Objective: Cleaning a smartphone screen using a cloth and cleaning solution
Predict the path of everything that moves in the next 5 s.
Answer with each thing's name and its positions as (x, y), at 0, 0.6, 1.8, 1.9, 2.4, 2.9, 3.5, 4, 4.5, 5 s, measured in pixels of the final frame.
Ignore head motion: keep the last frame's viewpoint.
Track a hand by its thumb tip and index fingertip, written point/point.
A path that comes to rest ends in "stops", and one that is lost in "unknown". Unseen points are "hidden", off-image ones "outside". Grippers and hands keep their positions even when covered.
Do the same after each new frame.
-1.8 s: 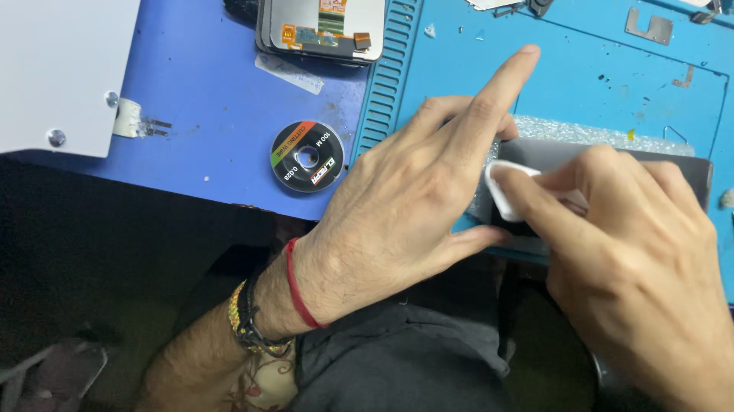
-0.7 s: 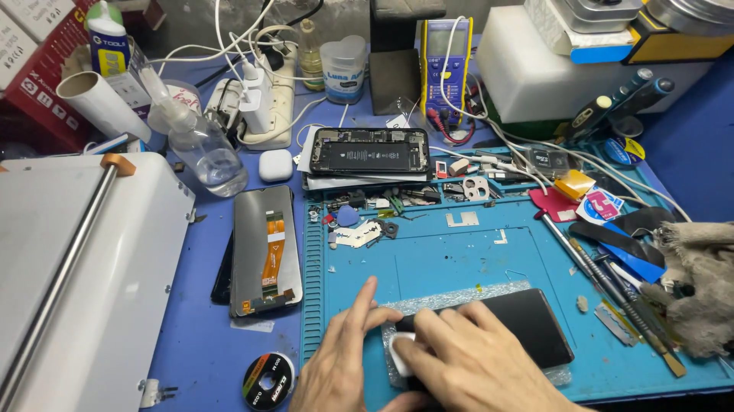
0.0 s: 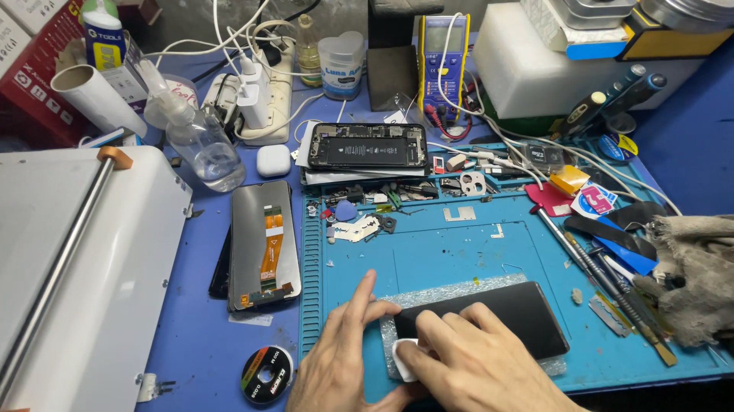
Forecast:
white cleaning cloth: (404, 357) (403, 341) (398, 337) (391, 329) (407, 322) (411, 323) (421, 314) (432, 330) (444, 323) (443, 313)
black smartphone screen: (487, 328) (447, 335) (428, 340) (426, 341) (432, 342) (434, 340) (435, 344) (441, 350) (453, 343) (457, 338)
left hand: (423, 384)/(367, 271) (412, 388)/(361, 279) (413, 397)/(351, 287) (415, 397)/(351, 287) (417, 398)/(350, 288) (418, 398)/(352, 287) (422, 399)/(350, 287) (425, 399)/(358, 288) (427, 392)/(363, 283) (428, 390)/(366, 280)
right hand: (417, 354)/(405, 338) (450, 349)/(398, 334) (422, 345)/(388, 327) (427, 337)/(386, 326) (440, 335)/(400, 323) (463, 333)/(402, 321) (464, 321)/(403, 308) (467, 342)/(418, 326) (492, 339)/(428, 320) (487, 328)/(427, 311)

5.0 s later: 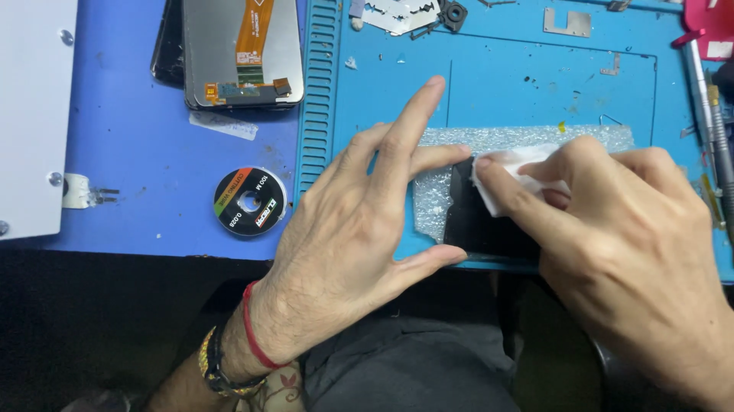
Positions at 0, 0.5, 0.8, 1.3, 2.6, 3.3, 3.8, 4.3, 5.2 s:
white cleaning cloth: (514, 172) (506, 180) (503, 178) (510, 171) (494, 188) (496, 239) (523, 203) (500, 203) (500, 253)
black smartphone screen: (555, 211) (558, 213) (559, 214) (560, 210) (554, 227) (552, 232) (549, 224) (555, 218) (548, 223)
left hand: (466, 262)/(433, 90) (465, 264)/(432, 91) (467, 264)/(433, 91) (469, 262)/(433, 88) (470, 303)/(439, 111) (468, 294)/(438, 123) (483, 256)/(475, 154) (490, 263)/(472, 151) (491, 269)/(464, 151)
right hand: (574, 202)/(491, 165) (557, 212)/(486, 179) (573, 199)/(485, 167) (582, 206)/(487, 157) (520, 237)/(470, 204) (533, 257)/(466, 231) (551, 217)/(507, 192) (543, 231)/(474, 210) (522, 273)/(470, 238)

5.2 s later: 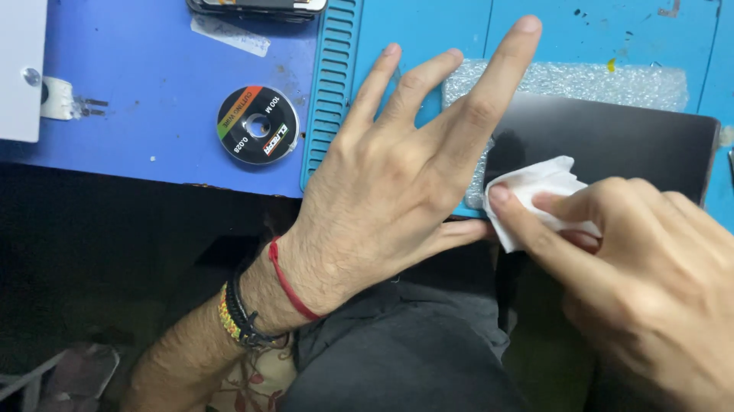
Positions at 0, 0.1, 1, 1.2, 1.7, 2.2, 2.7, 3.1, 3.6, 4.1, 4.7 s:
white cleaning cloth: (534, 196) (533, 156) (524, 206) (532, 204) (529, 182) (511, 180) (673, 234) (572, 187) (554, 196) (603, 286) (564, 304)
black smartphone screen: (601, 157) (597, 156) (594, 149) (602, 144) (605, 144) (604, 139) (605, 141) (612, 142) (626, 138) (631, 142) (631, 142)
left hand: (516, 219)/(521, 56) (492, 242)/(520, 59) (536, 193)/(524, 53) (505, 222)/(525, 56) (520, 209)/(534, 52) (511, 223)/(537, 50) (504, 242)/(542, 55) (500, 241)/(544, 55) (507, 240)/(543, 51) (605, 286)/(595, 129) (577, 292)/(546, 288)
right hand: (556, 220)/(503, 177) (570, 203)/(504, 163) (589, 233)/(497, 190) (577, 229)/(506, 191) (534, 197)/(514, 173) (530, 171)/(512, 170) (626, 233)/(608, 199) (580, 222)/(537, 188) (579, 237)/(524, 201) (636, 273)/(625, 249) (555, 312)/(546, 288)

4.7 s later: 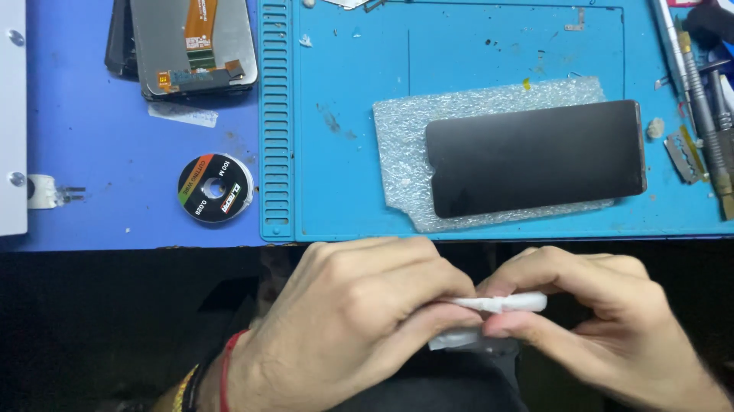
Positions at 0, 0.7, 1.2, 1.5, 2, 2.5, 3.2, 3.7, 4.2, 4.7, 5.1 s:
white cleaning cloth: (487, 314) (613, 260) (486, 183) (490, 128) (487, 168) (467, 183) (441, 138) (445, 119) (459, 124) (462, 130) (447, 118)
black smartphone screen: (536, 158) (536, 158) (526, 151) (525, 153) (524, 155) (524, 158) (520, 160) (524, 159) (524, 162) (519, 160) (511, 168)
left hand: (477, 305)/(460, 303) (480, 275)/(484, 239) (465, 230)/(421, 92) (463, 237)/(414, 84) (461, 243)/(415, 84) (453, 244)/(418, 88) (471, 254)/(407, 71) (471, 257)/(410, 70) (469, 253)/(408, 74) (469, 239)/(402, 78) (473, 236)/(398, 71)
right hand: (492, 321)/(484, 298) (598, 276)/(591, 241) (478, 237)/(486, 223) (484, 188)/(481, 173) (480, 212)/(469, 200) (456, 218)/(444, 203) (434, 189)/(432, 179) (444, 166)/(437, 162) (459, 161)/(444, 140) (451, 158)/(444, 142) (451, 152)/(440, 141)

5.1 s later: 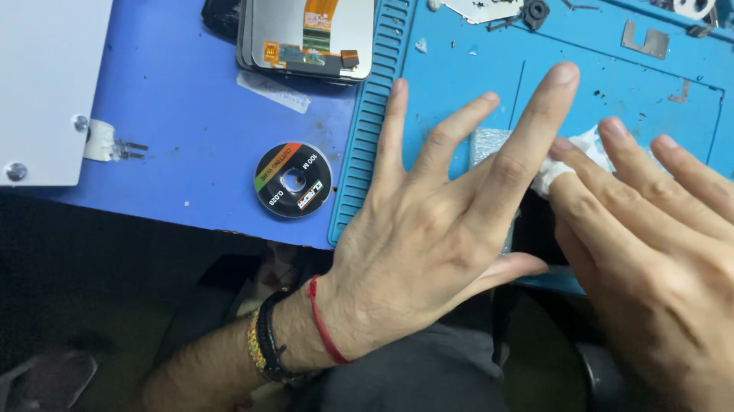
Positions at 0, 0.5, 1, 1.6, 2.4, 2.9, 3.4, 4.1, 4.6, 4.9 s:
white cleaning cloth: (572, 159) (583, 171) (587, 175) (597, 232) (647, 181) (663, 201) (666, 229) (661, 189) (655, 174) (634, 155)
black smartphone screen: (619, 223) (638, 218) (641, 217) (659, 215) (706, 229) (706, 219) (704, 220) (700, 206) (693, 210) (682, 210)
left hand: (543, 276)/(567, 106) (535, 282)/(568, 111) (539, 280)/(568, 110) (567, 293)/(569, 118) (572, 291)/(617, 97) (579, 288)/(609, 101) (581, 286)/(606, 103) (613, 271)/(592, 117) (606, 273)/(593, 118) (593, 274)/(586, 117)
right hand: (567, 195)/(554, 179) (570, 204)/(559, 181) (574, 215)/(560, 185) (592, 299)/(566, 243) (657, 239)/(607, 214) (686, 259)/(620, 224) (675, 263)/(625, 227) (673, 241)/(624, 190) (662, 234)/(619, 189) (643, 202)/(602, 179)

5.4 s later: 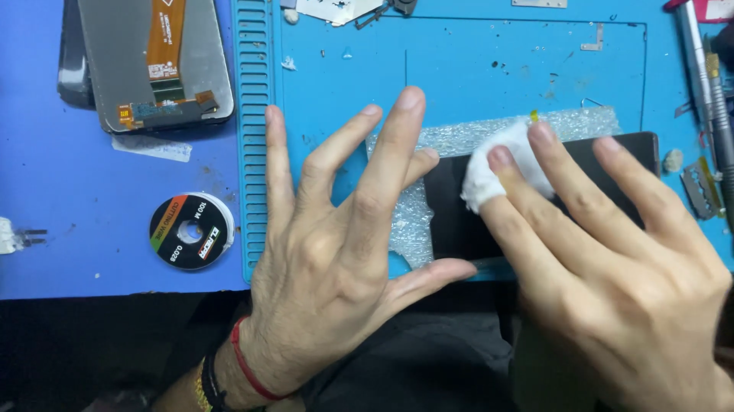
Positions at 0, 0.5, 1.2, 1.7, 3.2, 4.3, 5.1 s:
white cleaning cloth: (505, 162) (546, 175) (522, 199) (517, 186) (557, 241) (568, 216) (733, 282)
black smartphone screen: (542, 197) (551, 201) (553, 205) (556, 219) (573, 232) (574, 208) (587, 219)
left hand: (491, 272)/(408, 123) (494, 276)/(407, 118) (496, 280)/(407, 122) (491, 308)/(411, 125) (489, 330)/(417, 128) (492, 273)/(438, 128) (490, 273)/(534, 142)
right hand: (517, 211)/(484, 178) (557, 228)/(516, 171) (540, 257)/(499, 203) (532, 242)/(497, 213) (576, 301)/(520, 264) (599, 289)/(543, 256) outside/(729, 260)

